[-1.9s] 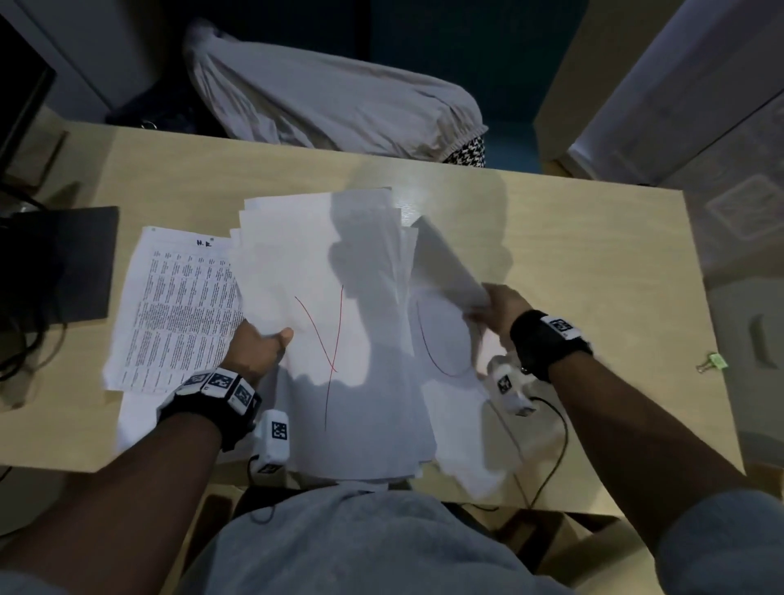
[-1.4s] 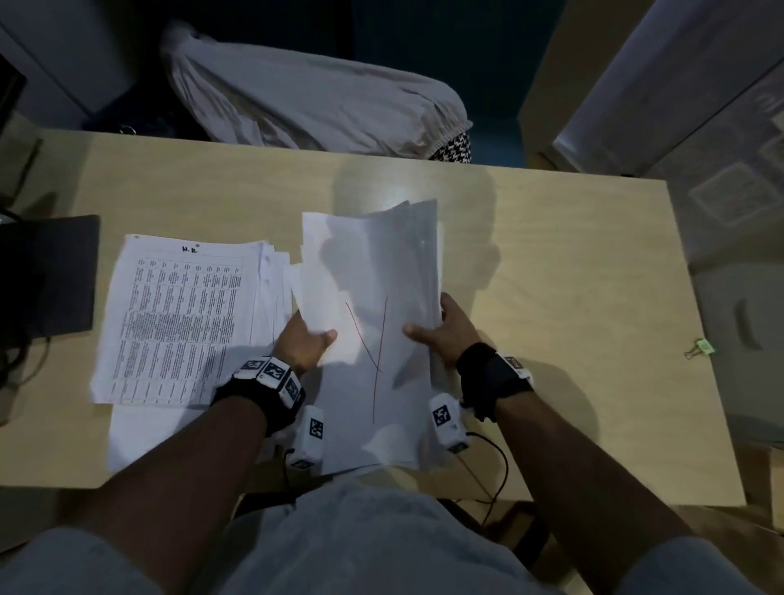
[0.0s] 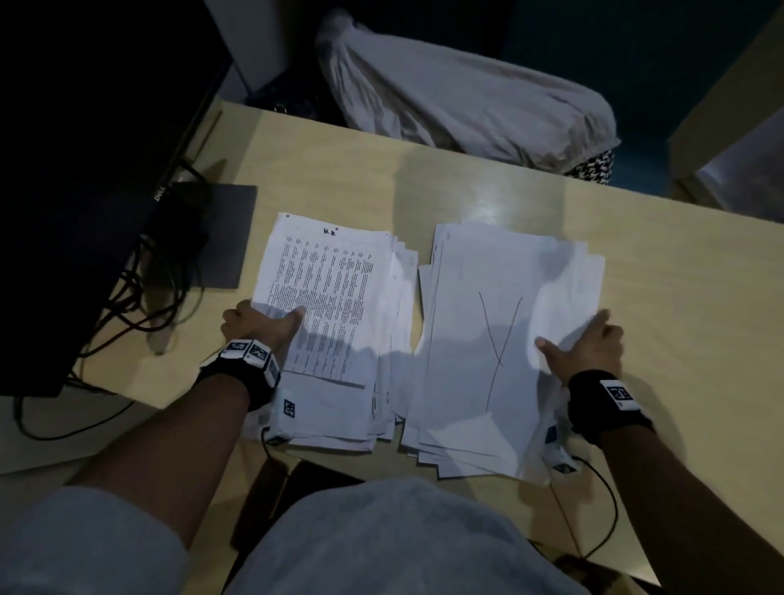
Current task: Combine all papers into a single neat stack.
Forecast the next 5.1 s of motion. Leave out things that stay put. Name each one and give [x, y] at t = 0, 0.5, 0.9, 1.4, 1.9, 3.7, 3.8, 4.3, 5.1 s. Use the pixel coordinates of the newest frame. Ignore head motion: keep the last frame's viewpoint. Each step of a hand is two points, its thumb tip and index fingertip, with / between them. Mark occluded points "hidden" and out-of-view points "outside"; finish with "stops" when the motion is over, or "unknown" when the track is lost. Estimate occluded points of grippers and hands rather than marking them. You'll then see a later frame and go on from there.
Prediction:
stack of printed papers: [333, 329] [341, 332] [311, 309] [493, 340] [504, 346] [663, 237] [641, 280] [606, 255] [614, 235]
left hand: [305, 312]/[245, 307] [311, 332]/[292, 333] [289, 318]/[277, 306] [446, 339]/[442, 325] [466, 339]/[445, 331] [530, 269]/[506, 253] [545, 306]/[521, 276] [513, 274]/[508, 234] [534, 240]/[497, 198]
right hand: [540, 341]/[605, 313] [383, 338]/[397, 308] [362, 308]/[397, 278] [534, 338]/[571, 327] [528, 347]/[574, 352] [615, 308]/[700, 290] [592, 323]/[630, 300] [607, 312]/[640, 289] [600, 278]/[655, 264]

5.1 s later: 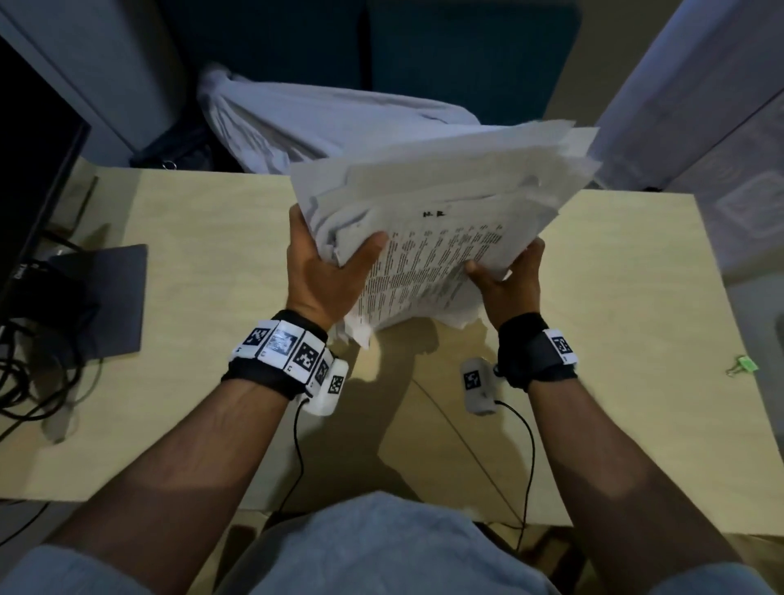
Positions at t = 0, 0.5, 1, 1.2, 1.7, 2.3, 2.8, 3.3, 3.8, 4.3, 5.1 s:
stack of printed papers: [431, 227] [415, 223] [414, 235] [410, 184] [412, 212] [422, 209] [426, 198] [417, 205] [412, 207] [409, 253] [471, 323]
left hand: [383, 244]/[345, 214] [366, 253]/[319, 208] [366, 251]/[344, 242] [353, 214]/[313, 171] [356, 224]/[297, 168] [364, 213]/[287, 162] [380, 228]/[362, 212] [362, 234]/[350, 212] [360, 234]/[351, 221] [370, 241]/[358, 249] [445, 356]/[432, 347]
right hand: [465, 265]/[508, 244] [465, 244]/[496, 223] [443, 265]/[465, 237] [462, 233]/[488, 202] [470, 244]/[499, 209] [458, 216]/[482, 195] [453, 228]/[469, 217] [452, 252]/[468, 237] [445, 289]/[455, 275] [492, 330]/[496, 313] [528, 377]/[536, 365]

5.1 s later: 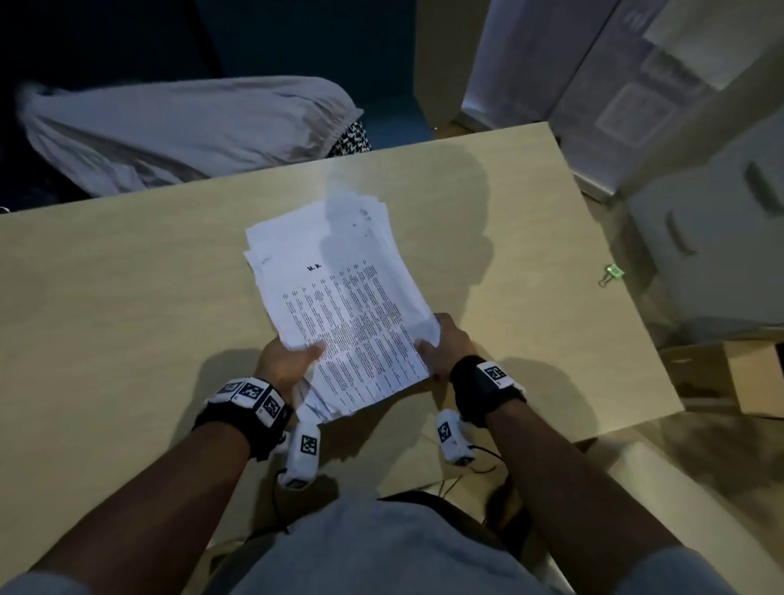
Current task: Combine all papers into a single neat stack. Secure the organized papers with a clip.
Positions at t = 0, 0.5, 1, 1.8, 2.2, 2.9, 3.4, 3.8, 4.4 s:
green binder clip: [612, 274] [611, 278] hidden hidden [408, 316] [353, 307] [359, 291] [404, 299] [460, 362]
left hand: [328, 344]/[319, 337] [322, 349]/[268, 324] [322, 345]/[264, 319] [318, 337]/[286, 315] [355, 294]/[363, 279] [337, 282]/[348, 278] [335, 286]/[340, 278] [388, 291]/[387, 278] [411, 334]/[427, 303]
right hand: [418, 340]/[427, 325] [602, 287]/[605, 270] [592, 292]/[583, 280] [463, 309]/[469, 305] [398, 298]/[391, 289] [339, 285]/[347, 275] [368, 292]/[360, 277] [401, 307]/[404, 292] [453, 366]/[460, 359]

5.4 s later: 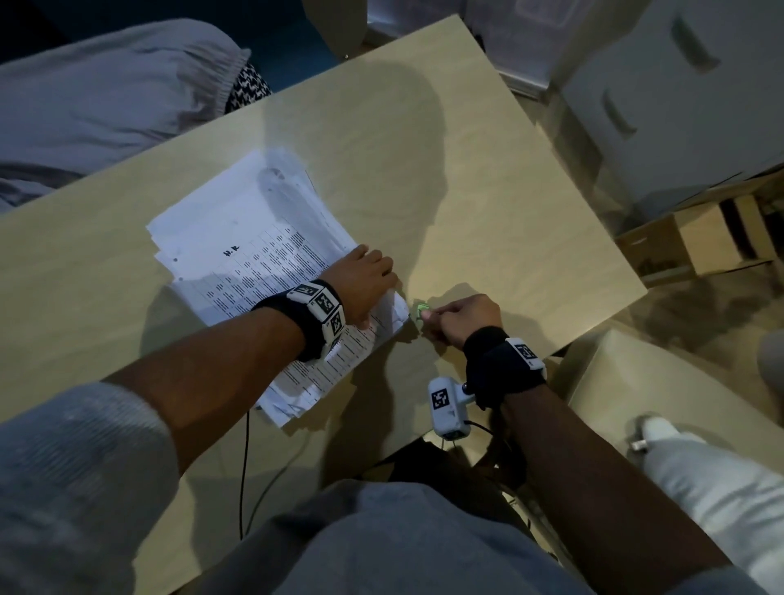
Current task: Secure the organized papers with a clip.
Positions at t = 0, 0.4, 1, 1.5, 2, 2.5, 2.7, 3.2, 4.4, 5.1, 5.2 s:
stack of printed papers: [276, 282] [274, 282] [276, 279] [269, 283] [258, 285] [256, 304] [263, 287] [219, 222] [210, 261] [260, 272] [271, 270]
left hand: [368, 326]/[389, 279] [369, 319]/[393, 291] [369, 320]/[388, 291] [365, 325]/[401, 303] [358, 312]/[383, 289] [332, 312]/[316, 251] [224, 313]/[156, 349] [186, 290]/[164, 279] [217, 314]/[200, 292] [222, 309]/[253, 364] [223, 282]/[219, 305]
right hand: [418, 308]/[428, 318] [413, 302]/[424, 314] [423, 312]/[436, 323] [424, 312]/[435, 317] [403, 294]/[415, 278] [360, 306]/[359, 284] [366, 314]/[362, 296] [313, 275]/[330, 245] [338, 239]/[353, 234] [344, 259]/[348, 219] [348, 257]/[347, 218]

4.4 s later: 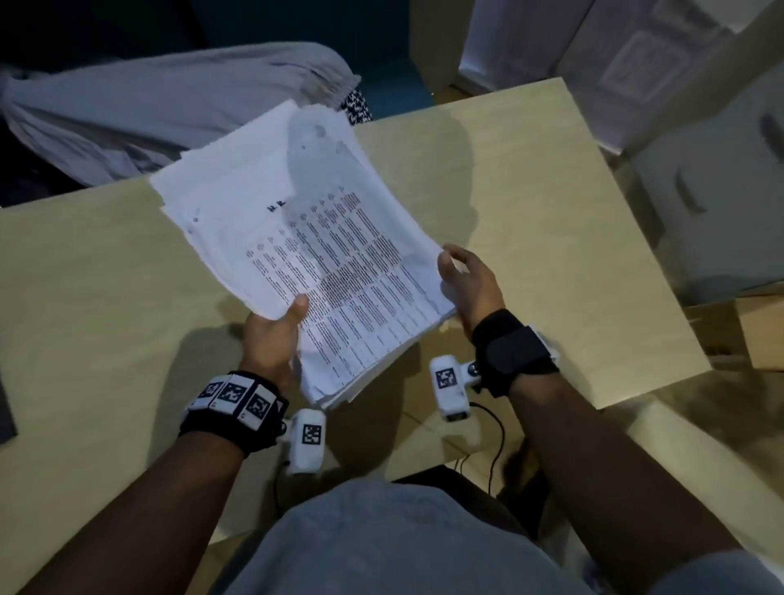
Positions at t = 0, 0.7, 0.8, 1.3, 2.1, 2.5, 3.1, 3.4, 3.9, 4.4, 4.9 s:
stack of printed papers: [312, 252] [353, 270] [362, 270] [351, 369] [350, 375] stops
green binder clip: [493, 330] [493, 330] [493, 330] hidden hidden hidden [493, 333] [494, 289] [355, 247] [360, 247] [350, 260]
left hand: [309, 299]/[297, 276] [335, 293]/[339, 349] [342, 270]/[327, 289] [381, 282]/[376, 253] [364, 293]/[347, 265] [349, 281]/[343, 271] [342, 282]/[335, 269] [341, 286]/[335, 271] [341, 285]/[333, 274] [336, 283]/[333, 257] [336, 267]/[336, 264]
right hand: [432, 255]/[441, 253] [431, 274]/[440, 238] [435, 272]/[440, 238] [410, 309]/[398, 281] [401, 314]/[384, 278] [394, 303]/[388, 275] [484, 341]/[494, 332] [491, 289]/[495, 288] [361, 252]/[356, 218] [375, 249]/[367, 231] [364, 256]/[358, 242]

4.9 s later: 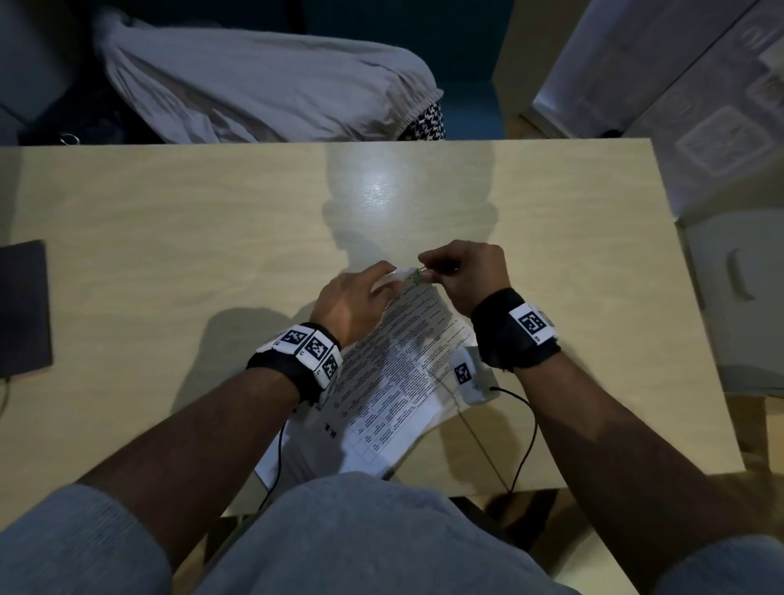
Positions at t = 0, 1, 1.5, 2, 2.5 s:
stack of printed papers: [377, 386] [338, 355] [238, 376] [177, 369] [169, 372]
green binder clip: [414, 276] [322, 233] [116, 287] [85, 263] [77, 271]
left hand: [397, 278]/[396, 275] [313, 250]/[311, 243] [155, 314]/[126, 297] [104, 365]/[80, 348] [90, 379]/[75, 354]
right hand: [426, 274]/[423, 258] [438, 281]/[438, 295] [285, 301]/[303, 279] [218, 294]/[252, 267] [209, 306]/[245, 279]

